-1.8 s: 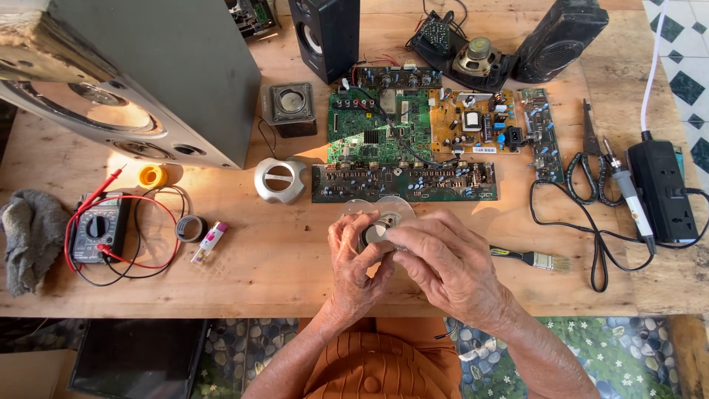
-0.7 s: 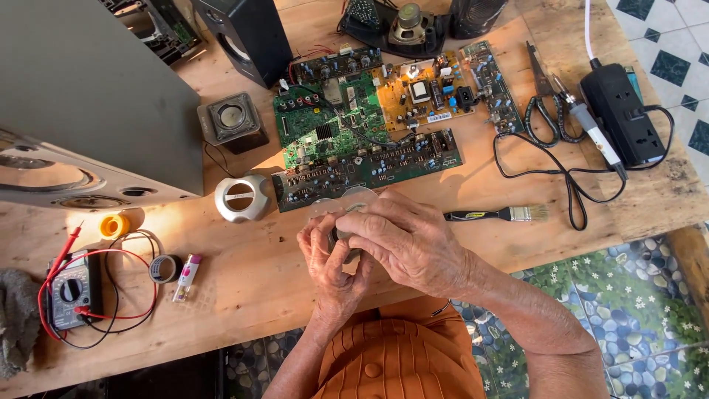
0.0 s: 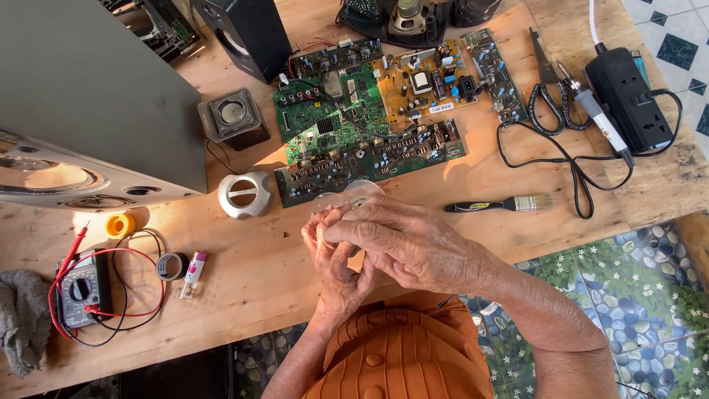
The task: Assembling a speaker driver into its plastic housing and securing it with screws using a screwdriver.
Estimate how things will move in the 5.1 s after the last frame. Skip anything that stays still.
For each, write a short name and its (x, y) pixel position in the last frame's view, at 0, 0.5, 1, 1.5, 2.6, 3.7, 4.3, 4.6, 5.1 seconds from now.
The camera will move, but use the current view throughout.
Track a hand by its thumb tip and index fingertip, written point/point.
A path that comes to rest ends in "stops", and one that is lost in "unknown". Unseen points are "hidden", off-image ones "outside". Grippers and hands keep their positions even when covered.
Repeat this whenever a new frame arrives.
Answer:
small metal screwdriver: hidden (359, 236) hidden hidden hidden hidden (357, 246) (365, 249) hidden
left hand: (374, 242)/(366, 244) (369, 237)/(366, 239) (369, 240)/(366, 244) (357, 248)/(357, 230) (366, 248)/(358, 231) (370, 250)/(352, 227) (365, 250)/(366, 238) (365, 253)/(363, 241) (370, 248)/(365, 241)
right hand: (356, 239)/(319, 233) (350, 239)/(328, 223) (357, 246)/(336, 236) (359, 249)/(330, 230) (348, 256)/(340, 237) (368, 256)/(335, 258) (371, 238)/(341, 227) (359, 246)/(368, 244) (368, 242)/(343, 226)

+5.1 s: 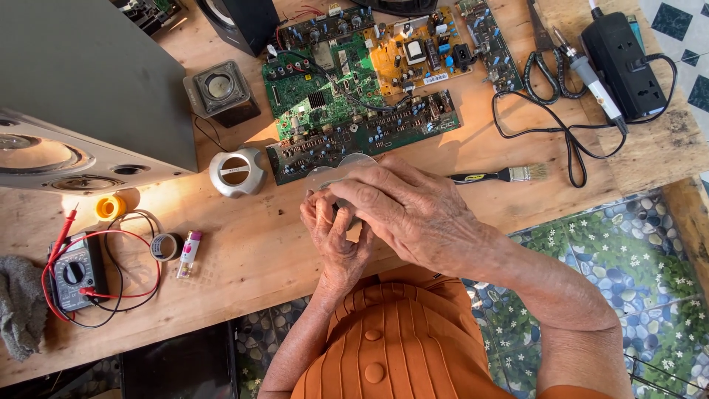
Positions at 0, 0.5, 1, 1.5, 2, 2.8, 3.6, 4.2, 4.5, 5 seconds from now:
left hand: (363, 218)/(357, 211) (360, 223)/(357, 208) (367, 219)/(361, 213) (367, 216)/(359, 215) (369, 218)/(362, 217) (367, 218)/(357, 203) (365, 216)/(361, 204) (357, 215)/(352, 209) (355, 215)/(351, 208) (331, 213)/(321, 201)
right hand: (359, 205)/(334, 190) (351, 211)/(328, 194) (336, 223)/(326, 213) (343, 214)/(331, 197) (344, 230)/(330, 214) (357, 224)/(330, 205) (355, 207)/(348, 190) (345, 217)/(339, 196) (342, 203)/(333, 181) (351, 198)/(341, 175)

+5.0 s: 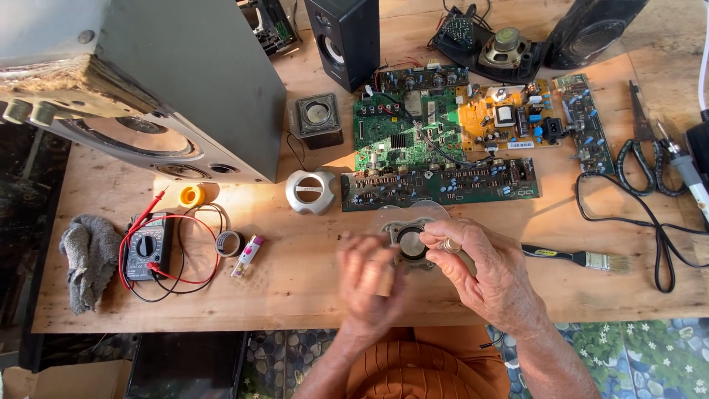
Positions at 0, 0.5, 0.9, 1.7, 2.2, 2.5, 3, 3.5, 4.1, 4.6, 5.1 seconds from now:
small metal screwdriver: (452, 247) (469, 255) (480, 235) (482, 259) (436, 259) (440, 258) (439, 261) (419, 281) (417, 260) (405, 266) (409, 259)
left hand: (397, 256)/(393, 244) (337, 238)/(338, 236) (338, 235)/(339, 236) (377, 266)/(377, 266) (400, 259)/(405, 258) (393, 256)/(407, 257) (396, 256)/(398, 255) (402, 277)/(388, 248) (381, 266)/(380, 259) (394, 270)/(394, 267) (392, 268)/(388, 267)
right hand: (432, 251)/(431, 229) (441, 255)/(445, 231) (462, 238)/(470, 216) (468, 260)/(465, 240) (432, 265)/(423, 244) (436, 265)/(426, 246) (427, 266)/(422, 247) (408, 277)/(405, 278) (411, 260)/(410, 260) (402, 271)/(409, 268) (401, 266)/(401, 264)

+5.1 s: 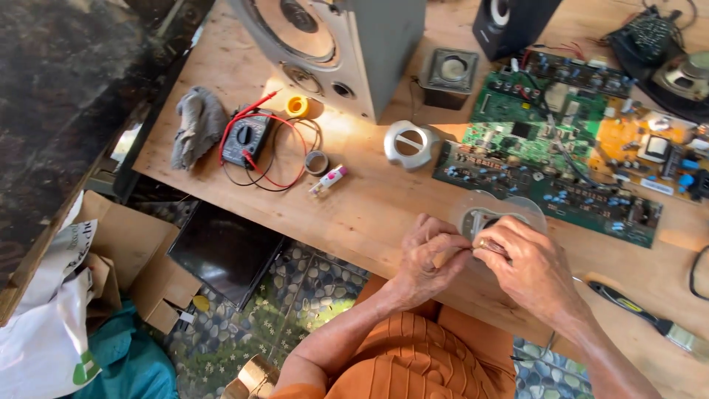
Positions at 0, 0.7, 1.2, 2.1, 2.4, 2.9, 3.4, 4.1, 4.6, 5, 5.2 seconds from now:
small metal screwdriver: (490, 246) (497, 246) (497, 239) (483, 233) (480, 231) (483, 231) (476, 240) (486, 244) (474, 247) (534, 241) (538, 271)
right hand: (478, 249)/(478, 247) (481, 248)/(480, 252) (478, 244)/(481, 246) (479, 241)/(478, 237) (477, 244)/(478, 244) (477, 243)/(478, 243) (473, 246)/(476, 248) (482, 247)/(485, 247) (478, 248)/(469, 239) (512, 245)/(519, 236) (508, 274)/(520, 250)

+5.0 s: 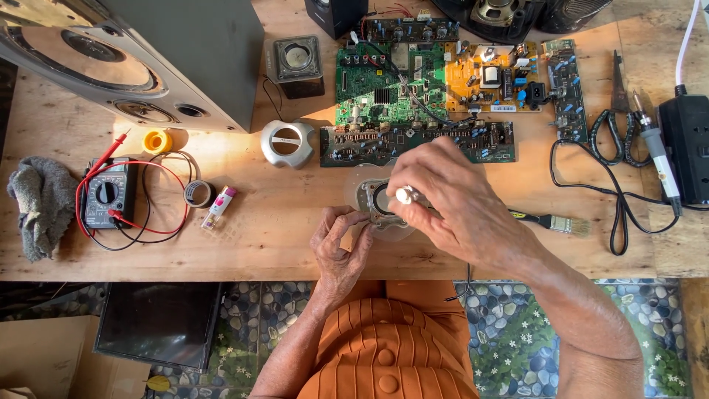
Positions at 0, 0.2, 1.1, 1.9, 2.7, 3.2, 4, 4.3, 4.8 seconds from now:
small metal screwdriver: (407, 196) (411, 224) (418, 222) (415, 221) (385, 217) (370, 216) (379, 206) (398, 211) (394, 216)
right hand: (391, 207)/(394, 196) (387, 237)/(390, 211) (390, 230)/(385, 218) (390, 230)/(384, 218) (386, 219)/(371, 201) (369, 219)/(346, 197) (376, 202)/(354, 178) (362, 201)/(361, 183) (361, 209)/(359, 189)

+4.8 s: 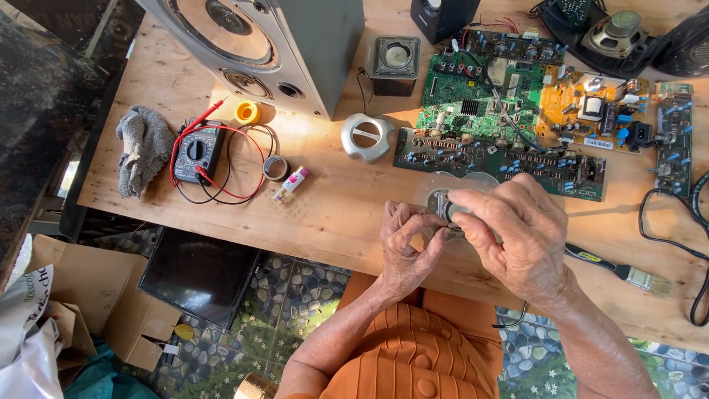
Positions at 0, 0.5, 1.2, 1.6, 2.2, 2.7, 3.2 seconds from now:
small metal screwdriver: (487, 229) (482, 228) (466, 224) (463, 221) (467, 221) (473, 227) (477, 211)
left hand: (447, 228)/(445, 223) (447, 228)/(444, 225) (451, 226)/(448, 226) (450, 226)/(448, 226) (451, 227)/(448, 225) (446, 230)/(443, 226) (464, 242)/(445, 211)
right hand: (453, 215)/(456, 195) (452, 224)/(450, 193) (462, 225)/(451, 206) (461, 217)/(454, 203) (460, 216)/(454, 198) (473, 219)/(460, 207) (469, 212)/(470, 195)

